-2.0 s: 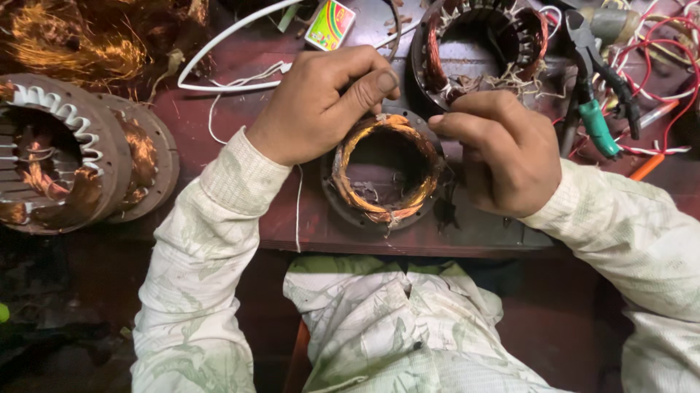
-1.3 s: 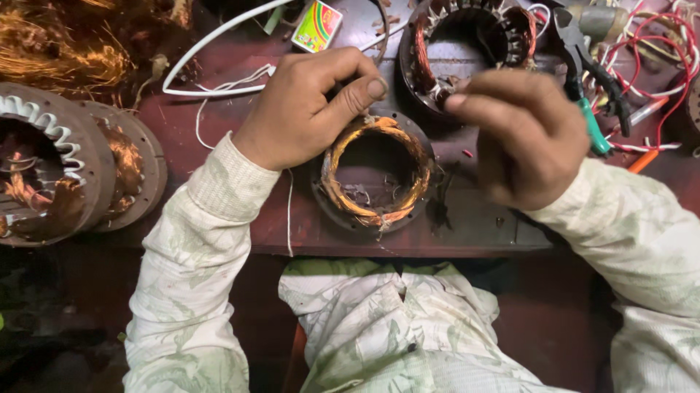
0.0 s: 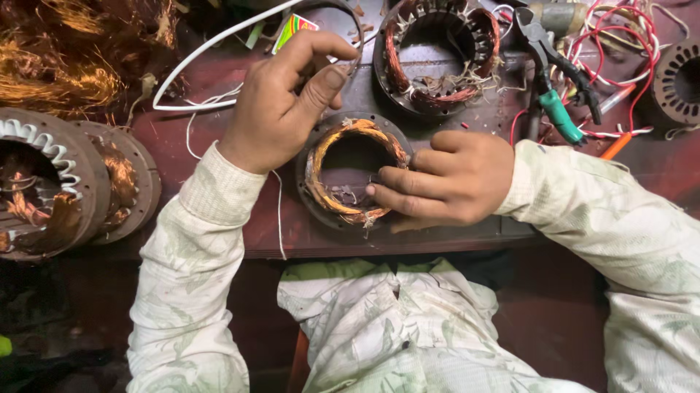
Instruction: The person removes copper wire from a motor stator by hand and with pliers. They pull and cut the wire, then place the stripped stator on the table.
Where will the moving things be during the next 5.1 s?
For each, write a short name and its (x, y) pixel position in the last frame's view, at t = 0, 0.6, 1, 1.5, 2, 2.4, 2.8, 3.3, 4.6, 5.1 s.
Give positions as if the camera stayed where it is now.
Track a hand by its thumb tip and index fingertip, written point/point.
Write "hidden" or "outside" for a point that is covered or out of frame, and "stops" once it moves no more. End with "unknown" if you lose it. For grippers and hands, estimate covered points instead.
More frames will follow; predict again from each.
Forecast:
motor stator with bright copper windings: (355, 172) (352, 173) (354, 173) (353, 174) (354, 173) (353, 174) (350, 170) (363, 152) (373, 144) (373, 151)
left hand: (347, 70)/(348, 56) (347, 71)/(350, 61) (345, 64)/(352, 68) (380, 66)/(392, 24) (368, 67)/(395, 21) (369, 75)/(400, 26) (364, 63)/(384, 52) (303, 41)/(322, 35) (296, 155)/(371, 50) (301, 136)/(364, 81)
right hand: (398, 213)/(375, 185) (402, 211)/(376, 187) (402, 206)/(381, 185) (403, 205)/(377, 187) (405, 206)/(378, 187) (403, 205)/(377, 185) (398, 208)/(372, 180) (396, 218)/(399, 170) (463, 156)/(442, 65) (437, 185)/(407, 86)

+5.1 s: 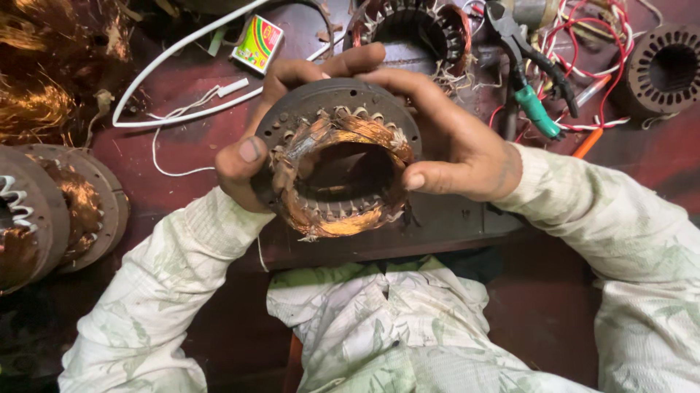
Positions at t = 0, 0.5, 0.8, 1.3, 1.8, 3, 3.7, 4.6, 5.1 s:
motor stator with bright copper windings: (338, 156) (350, 147) (345, 151) (343, 143) (357, 144) (332, 137) (324, 125) (333, 129) (297, 97)
left hand: (256, 149)/(323, 84) (269, 98)/(326, 76) (279, 97)/(318, 70) (283, 94)/(298, 64) (304, 105)/(296, 62) (259, 130)/(244, 37) (258, 129)/(222, 34) (291, 140)/(246, 45) (211, 88)/(188, 17)
right hand: (408, 186)/(372, 85) (411, 186)/(382, 76) (401, 195)/(365, 81) (392, 196)/(375, 84) (379, 171)/(377, 87) (422, 149)/(392, 58) (359, 196)/(333, 171) (361, 176)/(368, 156) (374, 174)/(376, 138)

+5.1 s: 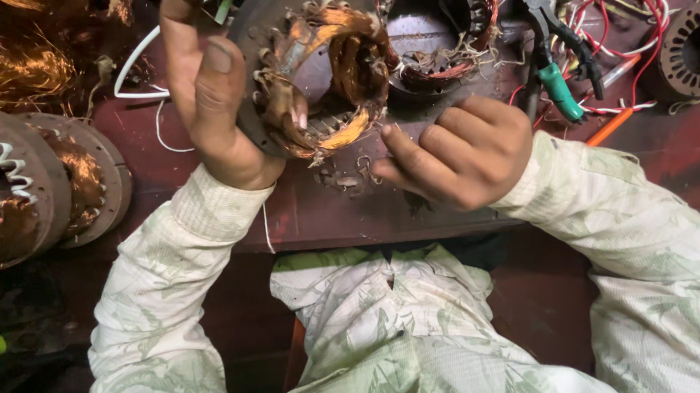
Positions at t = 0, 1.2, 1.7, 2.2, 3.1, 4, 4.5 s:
motor stator with bright copper windings: (311, 74) (349, 121) (362, 130) (345, 103) (358, 100) (377, 96) (360, 98)
left hand: (223, 60)/outside (254, 104)/outside (298, 116)/(273, 9) (228, 94)/(240, 11) (247, 78)/(316, 29) (320, 184)/(302, 17) (365, 201)/(262, 3)
right hand: (387, 159)/(391, 122) (415, 163)/(392, 69) (400, 160)/(393, 81) (430, 175)/(405, 32) (434, 148)/(421, 31) (478, 96)/outside (394, 149)/(443, 18)

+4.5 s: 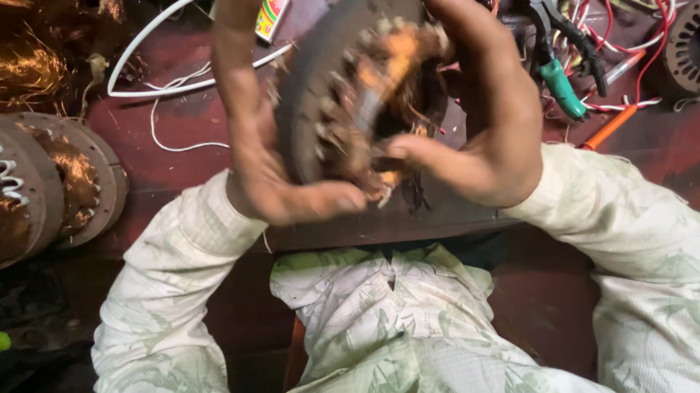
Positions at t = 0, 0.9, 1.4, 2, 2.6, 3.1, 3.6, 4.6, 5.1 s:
motor stator with bright copper windings: (359, 96) (354, 103) (359, 113) (355, 111) (345, 102) (360, 112) (363, 116) (251, 58) (281, 46)
dark stator with reddish windings: (462, 19) (462, 19) (462, 19) (462, 19) (462, 19) (462, 19) (462, 19) (462, 19) (427, 15)
left hand: (363, 203)/outside (348, 181)/outside (350, 180)/(287, 11) (343, 191)/(260, 13) (355, 175)/(266, 28) (371, 186)/(288, 25) (374, 187)/(290, 23) (226, 78)/(128, 11) (260, 69)/outside
right hand: (394, 149)/(447, 11) (420, 107)/(410, 5) (409, 109)/(406, 27) (428, 140)/(421, 25) (402, 121)/(405, 90) (419, 139)/(406, 114) (410, 139)/(418, 121) (382, 134)/(359, 94) (417, 84)/(413, 38)

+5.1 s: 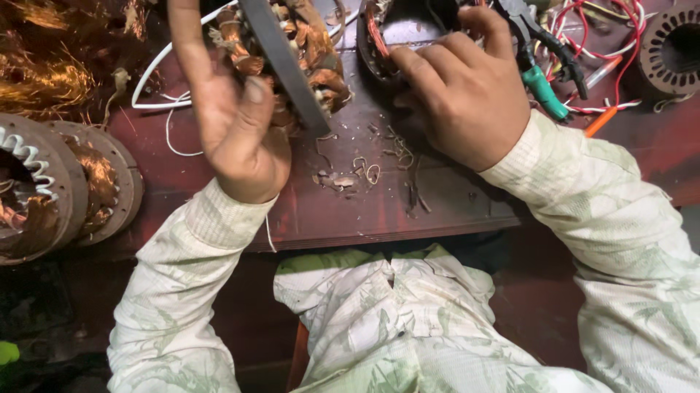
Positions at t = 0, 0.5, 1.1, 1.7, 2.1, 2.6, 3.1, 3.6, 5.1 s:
motor stator with bright copper windings: (284, 60) (338, 44) (353, 68) (355, 73) (356, 76) (357, 80) (350, 78) (345, 73) (338, 84)
pliers with green and black handles: (532, 46) (532, 46) (532, 46) (532, 46) (532, 46) (532, 46) (532, 46) (502, 25) hidden
dark stator with reddish windings: (416, 28) (426, 26) hidden hidden (408, 50) (427, 14) (426, 24) stops
left hand: (265, 80)/(188, 2) (320, 162)/(243, 15) (335, 116)/(305, 83) unknown
right hand: (412, 93)/(405, 50) (467, 59)/(429, 11) (423, 87)/(424, 21) (416, 81)/(409, 25) (436, 56)/(433, 7) (493, 22)/outside (524, 43)/(566, 2) (516, 66)/(556, 51) (546, 12)/(536, 12)

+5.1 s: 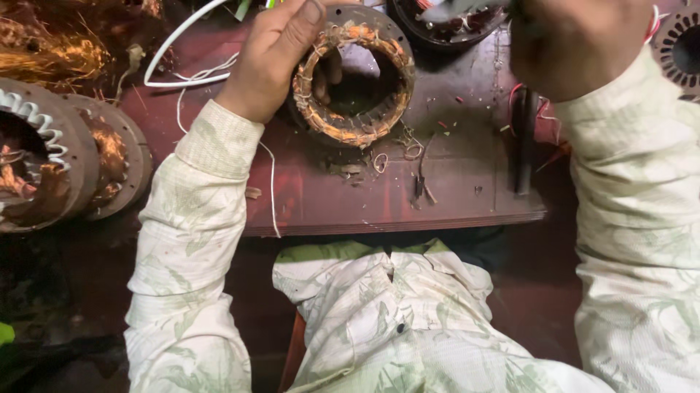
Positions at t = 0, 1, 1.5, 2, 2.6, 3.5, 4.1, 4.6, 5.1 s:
motor stator with bright copper windings: (352, 76) (350, 117) (354, 112) (314, 81) (326, 68) (363, 88) (347, 77) (363, 72) (367, 88)
pliers with green and black handles: hidden hidden hidden (567, 23) (446, 66) (493, 42) (501, 34) (462, 49) (436, 69)
left hand: (311, 12)/(339, 26) (351, 76)/(358, 50) (350, 71)/(348, 34) outside (264, 2)/outside (333, 49)/outside (306, 41)/outside (325, 32)/outside (321, 72)/(330, 25)

